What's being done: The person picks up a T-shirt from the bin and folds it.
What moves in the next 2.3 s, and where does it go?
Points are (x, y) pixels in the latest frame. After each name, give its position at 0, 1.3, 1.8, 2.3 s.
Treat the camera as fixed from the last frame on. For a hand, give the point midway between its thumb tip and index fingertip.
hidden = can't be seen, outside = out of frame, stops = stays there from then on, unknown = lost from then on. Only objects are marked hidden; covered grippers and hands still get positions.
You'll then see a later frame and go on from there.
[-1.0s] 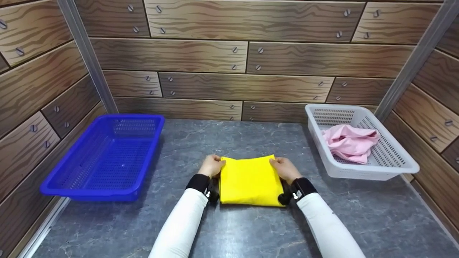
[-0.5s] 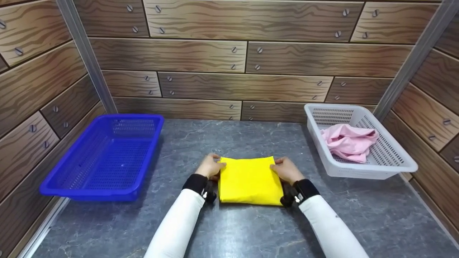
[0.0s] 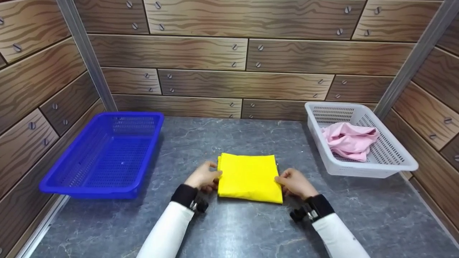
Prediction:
left hand: (228, 172) (246, 203) (242, 205) (245, 198)
right hand: (283, 181) (255, 206) (266, 209) (267, 202)

